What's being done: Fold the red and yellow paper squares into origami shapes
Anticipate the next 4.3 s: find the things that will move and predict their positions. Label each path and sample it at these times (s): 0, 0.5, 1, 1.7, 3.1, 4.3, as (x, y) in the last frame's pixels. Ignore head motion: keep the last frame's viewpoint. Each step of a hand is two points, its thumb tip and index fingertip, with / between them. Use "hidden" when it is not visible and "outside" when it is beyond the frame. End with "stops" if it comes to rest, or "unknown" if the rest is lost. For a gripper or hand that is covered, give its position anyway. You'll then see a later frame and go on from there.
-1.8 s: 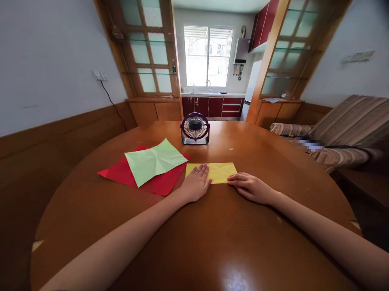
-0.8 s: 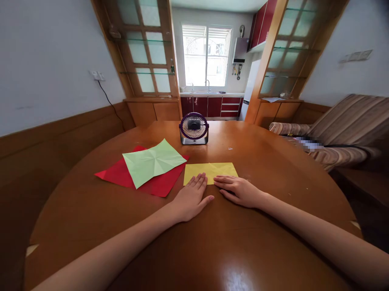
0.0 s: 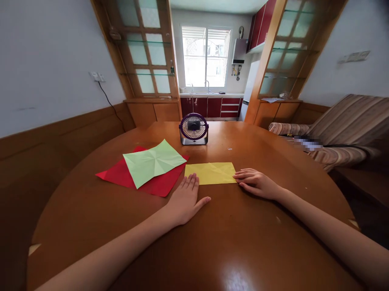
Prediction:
yellow origami paper: (210, 173) (210, 172) (211, 173) (217, 178) stops
left hand: (210, 198)/(199, 178) (221, 191)/(219, 179) (213, 186)/(215, 187) (216, 185)/(220, 182) (221, 188)/(225, 185) (217, 190)/(210, 198)
right hand: (242, 185)/(234, 185) (239, 187)/(233, 187) (237, 193)/(230, 189) (239, 196)/(226, 192) (232, 179)/(228, 170) (236, 185)/(237, 189)

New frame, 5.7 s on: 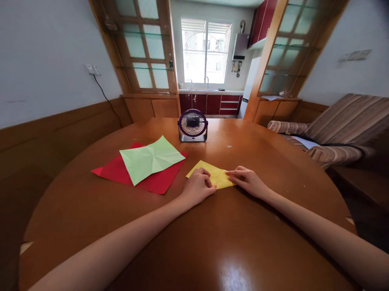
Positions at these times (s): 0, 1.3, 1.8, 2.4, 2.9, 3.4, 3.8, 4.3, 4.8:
left hand: (215, 187)/(211, 191) (215, 186)/(222, 183) (216, 186)/(224, 183) (216, 186)/(223, 183) (218, 185)/(221, 186) (221, 183)/(224, 176) (220, 178)/(223, 175) (219, 181)/(224, 175) (219, 189)/(223, 180)

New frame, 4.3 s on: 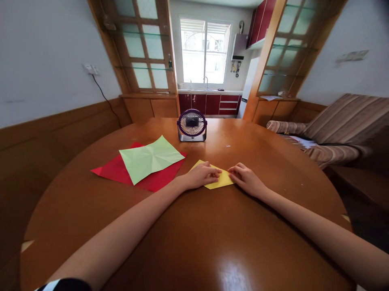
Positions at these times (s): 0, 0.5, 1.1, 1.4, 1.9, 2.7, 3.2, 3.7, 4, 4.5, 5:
left hand: (218, 180)/(223, 174) (218, 188)/(222, 179) (218, 188)/(222, 174) (218, 189)/(222, 172) (217, 183)/(223, 172) (219, 191)/(218, 185) (216, 188)/(216, 190) (213, 185)/(209, 191) (214, 184)/(210, 188) stops
right hand: (230, 174)/(228, 174) (230, 174)/(228, 175) (229, 185)/(222, 184) (226, 191)/(217, 188) (227, 192)/(216, 188) (230, 183)/(226, 163) (235, 190)/(227, 190) (230, 178)/(235, 185) (229, 176)/(228, 169) (230, 181)/(225, 164) (229, 179)/(227, 182)

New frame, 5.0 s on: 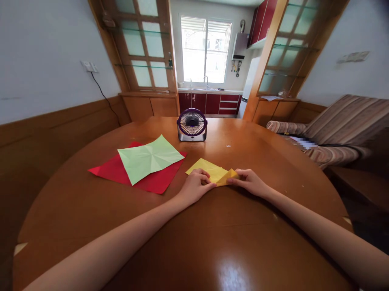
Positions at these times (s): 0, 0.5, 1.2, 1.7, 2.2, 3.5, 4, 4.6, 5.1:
left hand: (216, 184)/(212, 189) (214, 183)/(210, 187) (213, 183)/(210, 183) (213, 184)/(217, 184) (214, 184)/(220, 187) (217, 182)/(216, 187) (217, 182)/(216, 187) (217, 182)/(216, 187) (220, 179)/(219, 173)
right hand: (229, 180)/(228, 182) (226, 175)/(225, 166) (226, 176)/(221, 173) stops

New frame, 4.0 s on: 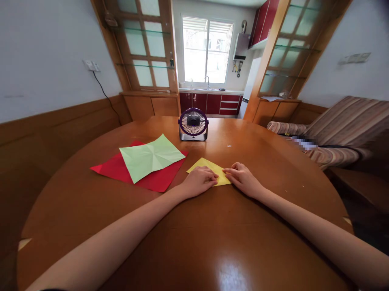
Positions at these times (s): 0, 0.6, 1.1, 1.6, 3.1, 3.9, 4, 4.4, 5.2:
left hand: (218, 182)/(216, 186) (218, 182)/(216, 186) (221, 179)/(220, 173) (217, 185)/(221, 179) (221, 183)/(222, 180) (219, 185)/(222, 180) (219, 185)/(222, 180) (220, 186)/(223, 181) (231, 185)/(229, 175)
right hand: (227, 175)/(223, 172) (227, 175)/(223, 172) (227, 175)/(222, 172) (227, 175)/(222, 172) (232, 187)/(224, 186) (235, 188)/(231, 187) (237, 187)/(236, 188) (249, 183)/(251, 188) (247, 182)/(244, 187)

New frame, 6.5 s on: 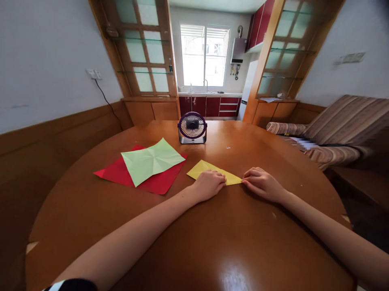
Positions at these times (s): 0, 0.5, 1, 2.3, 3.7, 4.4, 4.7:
yellow origami paper: (213, 173) (212, 173) (211, 171) (213, 182) (213, 180) stops
left hand: (226, 184)/(225, 185) (223, 184)/(221, 186) (222, 183)/(221, 183) (212, 187)/(210, 175) (205, 188)/(206, 183) (205, 193)/(209, 184) (206, 190)/(209, 182)
right hand: (246, 183)/(242, 186) (232, 183)/(229, 186) (226, 178)/(221, 179) (222, 185)/(217, 182) (213, 174)/(215, 168) (214, 173)/(215, 168) (218, 173)/(218, 164)

